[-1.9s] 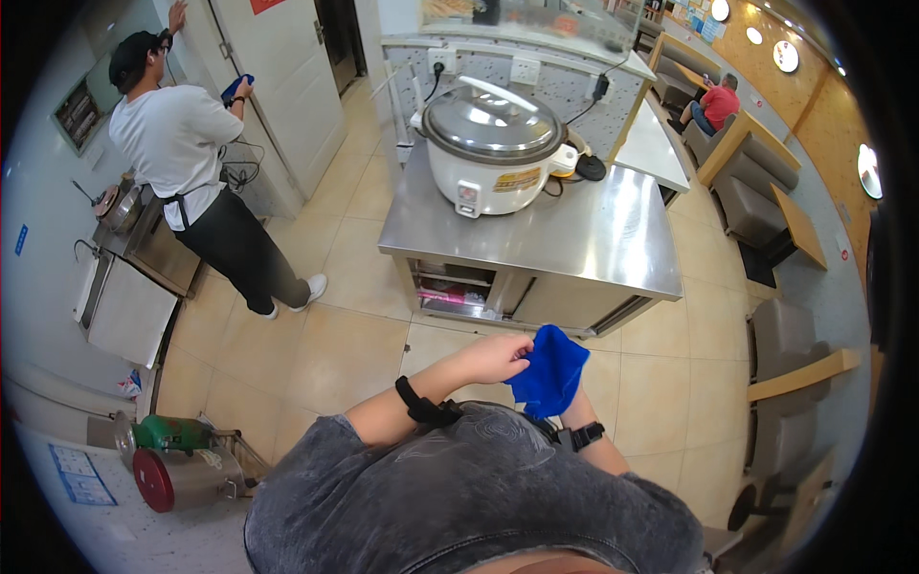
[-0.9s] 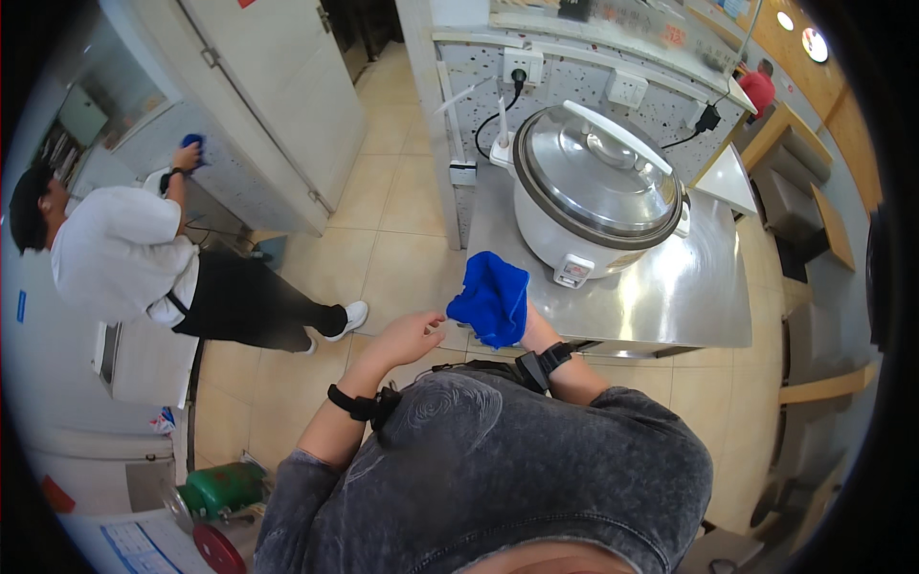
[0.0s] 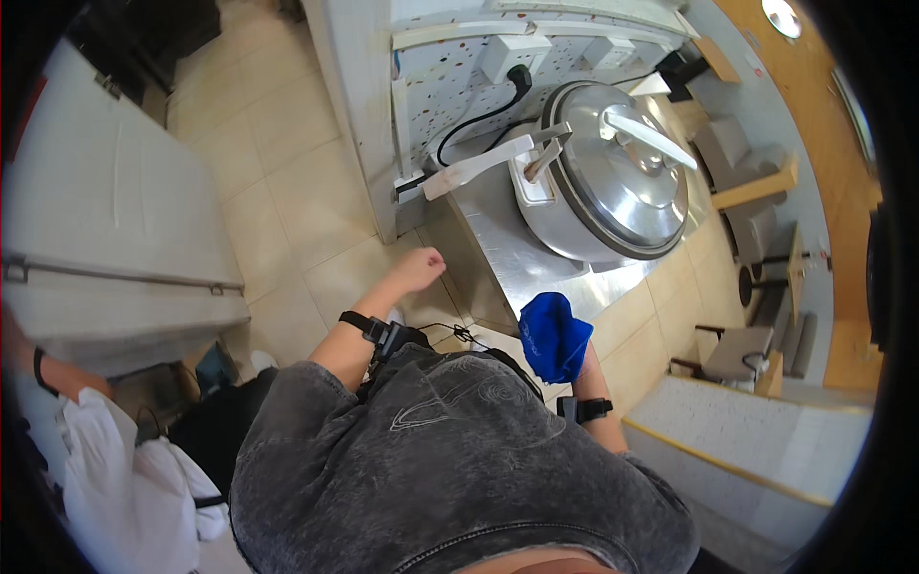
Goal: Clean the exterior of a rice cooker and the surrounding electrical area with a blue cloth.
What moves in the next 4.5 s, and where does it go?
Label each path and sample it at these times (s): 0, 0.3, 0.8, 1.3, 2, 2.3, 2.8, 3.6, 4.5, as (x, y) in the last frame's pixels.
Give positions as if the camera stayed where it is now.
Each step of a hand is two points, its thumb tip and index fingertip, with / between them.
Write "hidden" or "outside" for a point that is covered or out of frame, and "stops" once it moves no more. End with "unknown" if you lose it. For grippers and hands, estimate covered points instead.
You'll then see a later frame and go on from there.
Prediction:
blue cloth: (553, 337) (555, 337) (587, 303) (605, 289) (620, 295) (642, 307) (650, 320) (454, 174) (411, 169)
white rice cooker with steel lid: (603, 175) (603, 175) (603, 175) (603, 180) (606, 180) (611, 185) (612, 196) (618, 182) (618, 182)
left hand: (445, 267)/(442, 265) (397, 204)/(394, 203) (470, 250)/(477, 249) (511, 217)/(510, 174) (519, 195)/(523, 200) (539, 225)/(537, 227) (542, 246)/(538, 244) (423, 144)/(466, 145) (424, 158)/(429, 145)
right hand: (566, 302)/(534, 313) (561, 316)/(554, 323) (621, 272)/(600, 277) (643, 261)/(621, 257) (652, 266)/(638, 259) (668, 276)/(654, 268) (680, 287)/(662, 282) (500, 133)/(503, 146) (521, 96)/(532, 102)

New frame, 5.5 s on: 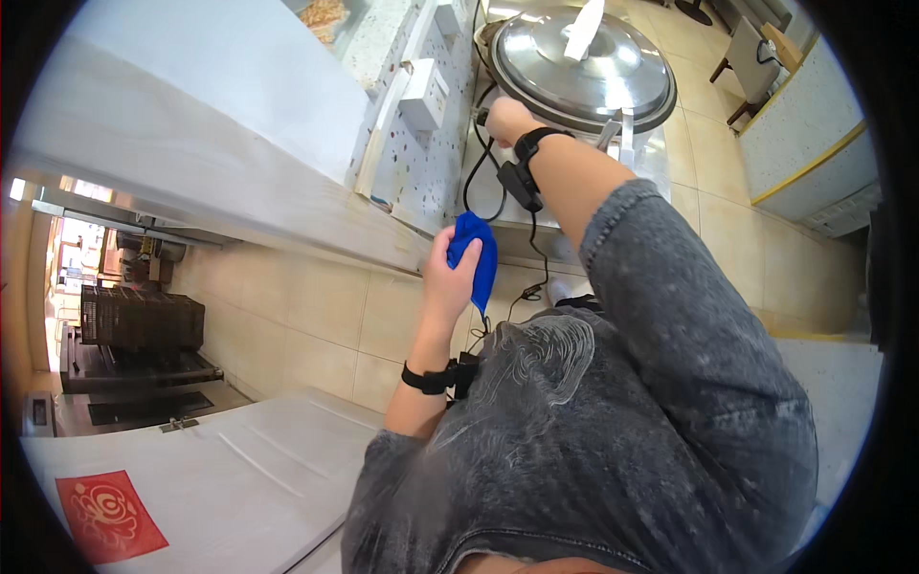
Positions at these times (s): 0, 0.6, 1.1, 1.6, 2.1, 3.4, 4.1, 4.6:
blue cloth: (475, 253) (456, 295) (469, 256) (448, 244) (500, 96) (428, 78) (426, 93) (421, 74)
black power plug with cord: (484, 118) (482, 127) (474, 135) stops
left hand: (475, 243)/(464, 231) (449, 297)/(439, 279) (461, 248)/(451, 233) (435, 255)/(422, 227) (445, 266)/(425, 241) (463, 225)/(455, 209) (480, 186)/(463, 153) (461, 184)/(439, 150)
right hand: (494, 123)/(496, 129) (472, 140)/(475, 150) (489, 132)/(491, 138) (449, 226)/(428, 220) (474, 98)/(481, 75) (438, 85)/(426, 81) (439, 87)/(423, 82) (426, 79)/(410, 74)

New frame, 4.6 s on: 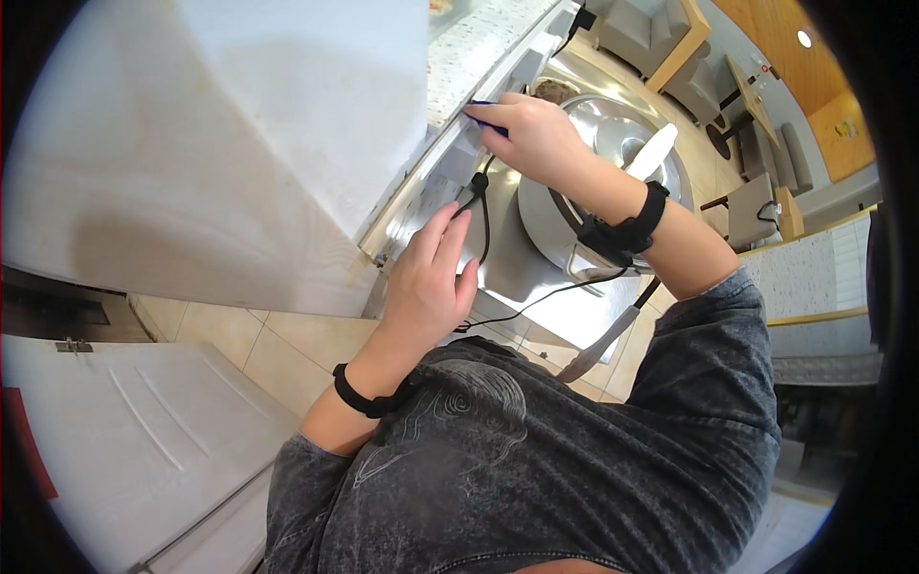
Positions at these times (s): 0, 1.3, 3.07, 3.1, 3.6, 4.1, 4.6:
blue cloth: (485, 118) (475, 126) (530, 151) (528, 154) (478, 129) (471, 152) (507, 113)
left hand: (469, 262)/(465, 217) (458, 251)/(443, 232) (439, 242)/(433, 209) (439, 245)/(430, 206) (443, 246)/(424, 191) (446, 247)/(426, 192) (453, 250)/(432, 194)
right hand: (488, 127)/(474, 110) (475, 143)/(462, 126) (523, 120)/(505, 123) (529, 118)/(512, 117) (478, 140)/(473, 127) (483, 162)/(475, 144) (514, 118)/(515, 109)

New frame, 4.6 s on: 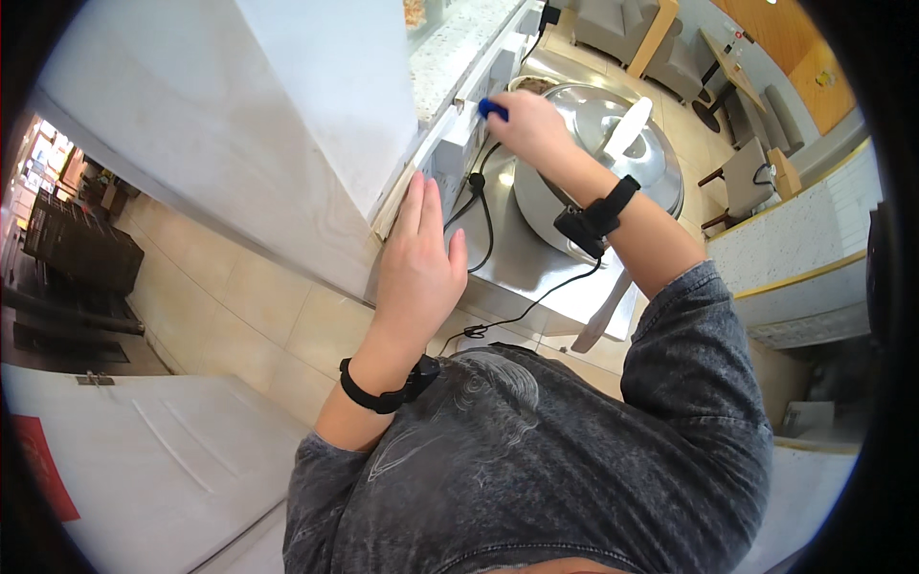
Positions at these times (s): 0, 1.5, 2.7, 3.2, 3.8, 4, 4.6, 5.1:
blue cloth: (491, 109) (485, 105) (465, 129) (467, 131) (522, 143) (515, 127) (493, 109) (471, 141)
left hand: (456, 231)/(431, 182) (466, 234)/(438, 185) (468, 200)/(451, 157) (469, 199)/(448, 156) (468, 203)/(448, 156) (473, 199)/(457, 153) (470, 193)/(456, 150) (464, 194)/(456, 153)
right hand: (498, 112)/(498, 105) (489, 118)/(480, 107) (472, 143)/(460, 130) (477, 143)/(459, 132) (521, 144)/(502, 128) (513, 121)/(500, 108) (497, 126)/(486, 116) (482, 162)/(469, 152)

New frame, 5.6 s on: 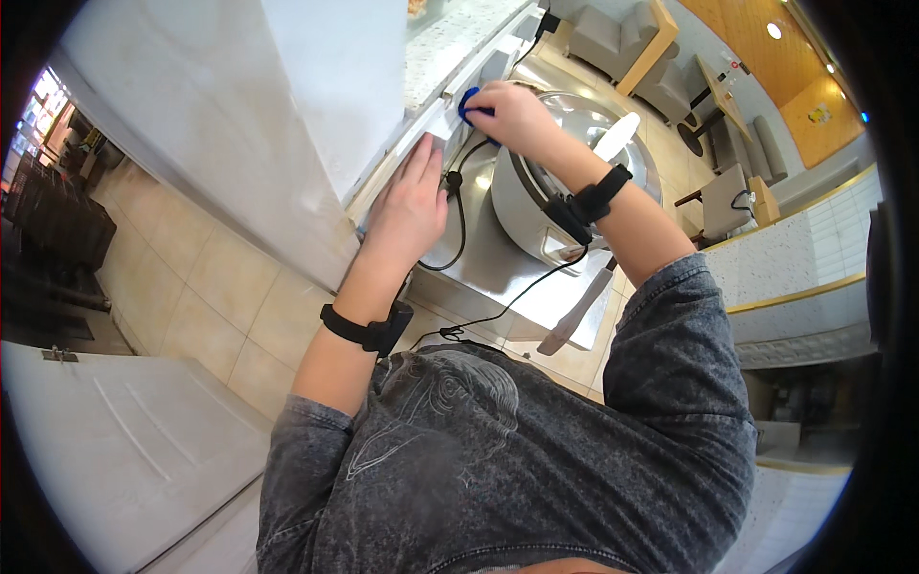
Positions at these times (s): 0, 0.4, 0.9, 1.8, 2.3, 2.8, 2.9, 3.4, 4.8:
blue cloth: (471, 105) (461, 112) (466, 107) (449, 118) (443, 123) (438, 215) (425, 227) (440, 229) (427, 165)
left hand: (440, 192)/(436, 153) (440, 193)/(435, 152) (441, 192)/(437, 152) (446, 194)/(439, 158) (465, 271)/(465, 251) (423, 256)/(429, 234) (414, 250)/(421, 226) (394, 247)/(402, 222) (416, 194)/(423, 149)
right hand: (474, 113)/(473, 107) (465, 123)/(464, 117) (475, 121)/(471, 112) (455, 134)/(449, 124) (453, 154)/(446, 146) (444, 238)/(435, 225) (440, 238)/(423, 227) (446, 212)/(444, 206) (438, 149)/(439, 138)

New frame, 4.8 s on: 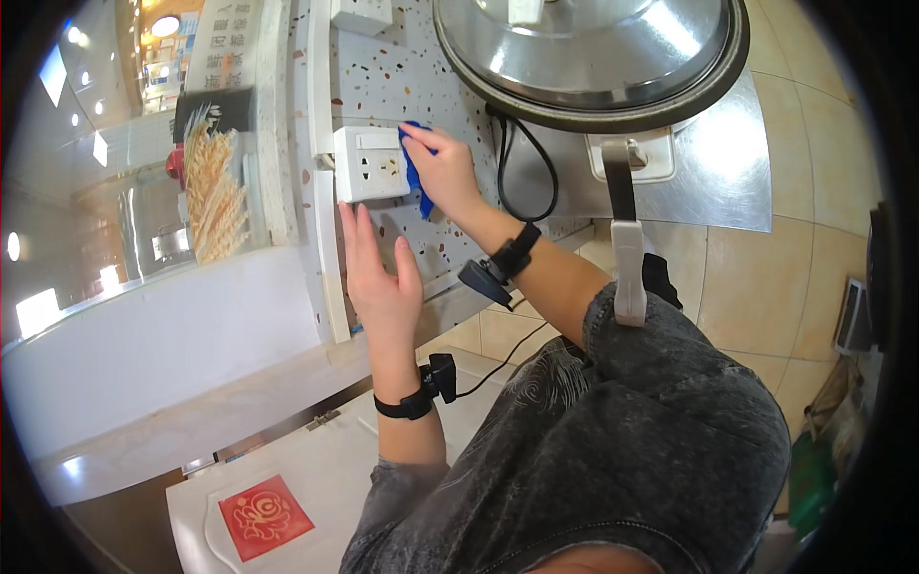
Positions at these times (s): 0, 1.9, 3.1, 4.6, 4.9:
blue cloth: (415, 168) (414, 187) (382, 150) (456, 271) (516, 330)
left hand: (396, 241)/(361, 207) (412, 303)/(381, 268) (407, 301)/(377, 267) (409, 305)/(370, 273) (471, 323)/(462, 292)
right hand: (407, 149)/(403, 133) (410, 185)/(406, 174) (376, 150)/(374, 140) (428, 214)/(408, 215) (498, 261)/(469, 284)

